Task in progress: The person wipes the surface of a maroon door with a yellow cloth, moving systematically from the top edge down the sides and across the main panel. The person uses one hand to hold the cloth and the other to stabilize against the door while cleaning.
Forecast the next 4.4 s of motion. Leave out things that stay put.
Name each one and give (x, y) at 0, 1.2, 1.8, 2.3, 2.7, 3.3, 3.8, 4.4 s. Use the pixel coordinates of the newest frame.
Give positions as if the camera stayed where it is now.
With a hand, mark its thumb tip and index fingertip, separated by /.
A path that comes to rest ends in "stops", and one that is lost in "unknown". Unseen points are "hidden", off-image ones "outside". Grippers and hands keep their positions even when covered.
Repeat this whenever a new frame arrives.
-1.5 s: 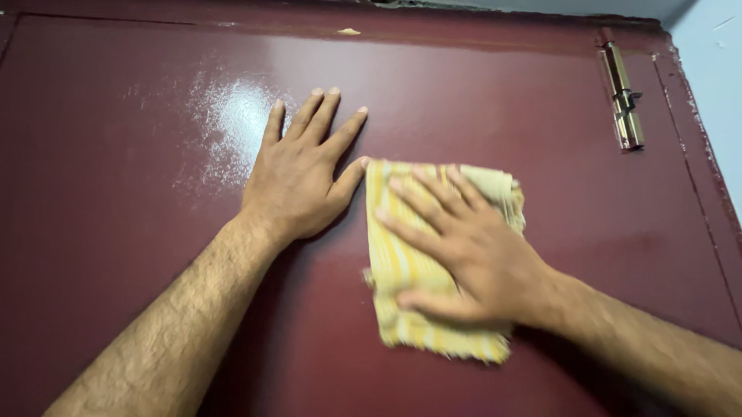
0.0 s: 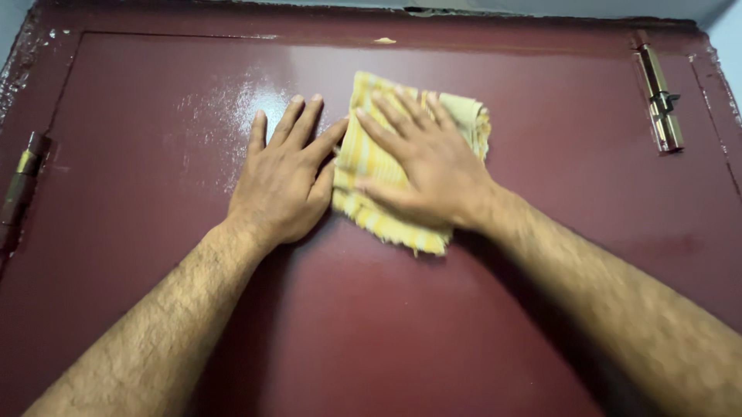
yellow striped cloth: (408, 162) (549, 110) (450, 236) (422, 169) (515, 167) (487, 234) (488, 247) (662, 133)
left hand: (339, 161)/(344, 115) (343, 161)/(346, 114) (333, 154)/(320, 107) (318, 148)/(320, 106) (348, 191)/(337, 127) (347, 193)/(338, 131) (345, 190)/(336, 130) (442, 189)/(402, 134)
right hand: (369, 181)/(372, 107) (494, 111)/(521, 58) (419, 258)/(406, 182) (374, 192)/(389, 118) (459, 181)/(469, 111) (450, 261)/(439, 181) (458, 272)/(451, 193) (650, 135)/(694, 78)

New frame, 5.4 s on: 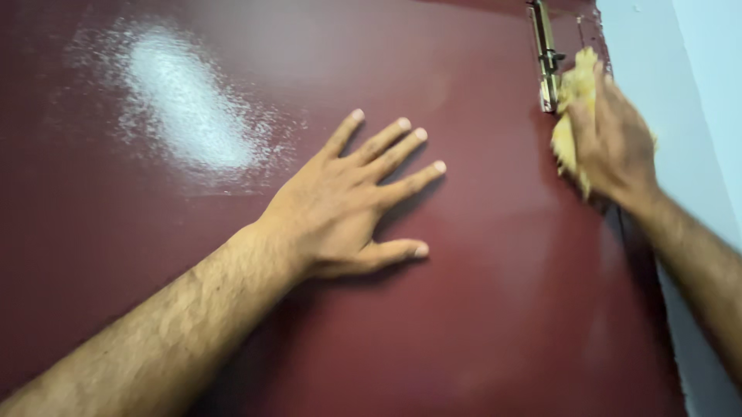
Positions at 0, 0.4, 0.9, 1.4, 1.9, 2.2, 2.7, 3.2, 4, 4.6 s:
yellow striped cloth: (591, 130) (596, 174) (441, 207) (413, 227) (458, 226) (487, 251) (482, 294) (357, 171) (188, 277) (56, 233)
left hand: (425, 248)/(436, 160) (431, 221)/(434, 154) (463, 207)/(464, 170) (471, 248)/(439, 152) (516, 246)/(490, 152) (536, 264)/(516, 172) (527, 312)/(526, 226) (415, 176)/(381, 93) (250, 268)/(217, 176) (165, 223)/(79, 128)
right hand: (578, 104)/(596, 70) (576, 146)/(612, 117) (377, 219)/(394, 146) (406, 258)/(381, 188) (531, 158)/(546, 111) (515, 154)/(540, 102) (515, 190)/(523, 131) (491, 206)/(510, 143) (420, 280)/(431, 202) (414, 292)/(433, 204)

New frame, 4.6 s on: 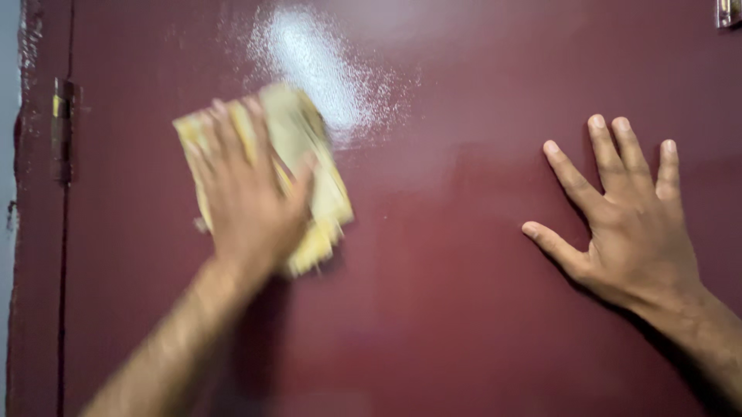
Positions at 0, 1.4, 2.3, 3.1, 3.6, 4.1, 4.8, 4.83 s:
yellow striped cloth: (267, 176) (285, 328) (299, 310) (322, 306) (348, 266) (233, 318) (347, 202) (322, 192)
left hand: (326, 169)/(273, 103) (332, 317)/(286, 247) (353, 324)/(335, 237) (374, 293)/(325, 223) (393, 270)/(357, 190) (281, 290)/(203, 254) (391, 218)/(381, 148) (364, 198)/(347, 132)
right hand: (527, 233)/(554, 149) (506, 286)/(548, 209) (498, 296)/(540, 221) (504, 287)/(545, 216) (514, 283)/(541, 219) (513, 294)/(542, 228) stops

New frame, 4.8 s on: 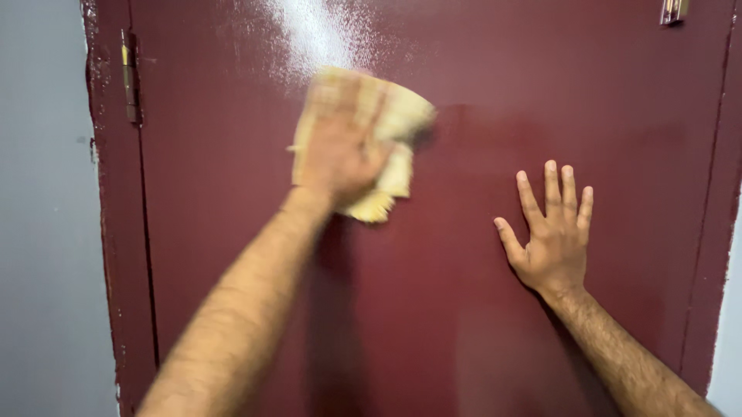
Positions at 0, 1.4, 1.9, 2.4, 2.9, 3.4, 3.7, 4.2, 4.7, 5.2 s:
yellow striped cloth: (359, 142) (237, 130) (228, 209) (115, 83) (124, 68) (121, 127) (119, 116) (121, 72) (123, 146) (119, 77)
left hand: (392, 149)/(380, 94) (274, 118)/(229, 72) (251, 195)/(226, 147) (137, 62)/(91, 25) (124, 47)/(96, 37) (123, 111)/(101, 99) (122, 105)/(106, 91) (122, 55)/(90, 33) (127, 131)/(105, 108) (124, 66)/(101, 40)
right hand: (499, 222)/(522, 176) (393, 209)/(415, 156) (272, 207)/(284, 158) (258, 211)/(265, 157) (256, 211)/(265, 157) (255, 211)/(265, 159) (255, 211)/(265, 160) (252, 213)/(262, 160) (248, 218)/(259, 163) (248, 218)/(258, 163)

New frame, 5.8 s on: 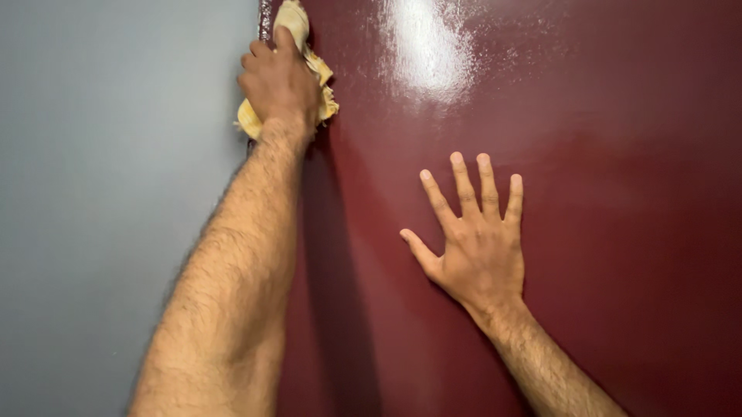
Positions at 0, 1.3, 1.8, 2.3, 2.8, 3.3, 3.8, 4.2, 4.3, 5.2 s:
yellow striped cloth: (290, 79) (287, 79) (289, 86) (279, 164) (285, 236) (298, 167) (278, 319) (288, 259) (297, 210) (279, 312)
left hand: (294, 68)/(279, 43) (295, 73)/(283, 44) (294, 71)/(278, 52) (286, 151)/(268, 131) (294, 220)/(265, 185) (324, 150)/(263, 119) (299, 306)/(262, 264) (312, 245)/(266, 203) (319, 195)/(267, 161) (300, 300)/(278, 257)
right hand: (406, 232)/(427, 173) (405, 234)/(429, 174) (407, 235)/(429, 174) (407, 236)/(429, 177) (408, 237)/(430, 176) (407, 235)/(431, 176) (406, 236)/(430, 177) (405, 244)/(412, 191) (404, 248)/(409, 195) (403, 250)/(410, 197)

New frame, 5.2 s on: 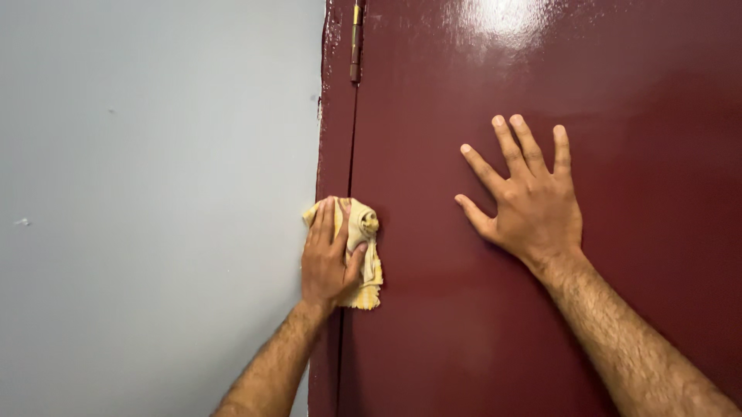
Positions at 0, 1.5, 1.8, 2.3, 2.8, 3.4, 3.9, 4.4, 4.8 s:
yellow striped cloth: (347, 251) (345, 311) (352, 252) (364, 144) (345, 264) (355, 195) (346, 262) (349, 310) (361, 161)
left hand: (364, 243)/(346, 204) (362, 299)/(337, 263) (369, 240)/(341, 205) (389, 133)/(354, 91) (365, 257)/(341, 217) (364, 180)/(336, 147) (362, 253)/(337, 214) (366, 293)/(334, 258) (387, 157)/(343, 113)
right hand: (460, 200)/(469, 148) (461, 199)/(473, 150) (462, 198)/(473, 149) (462, 198)/(474, 149) (449, 228)/(456, 178) (430, 268)/(436, 218) stops

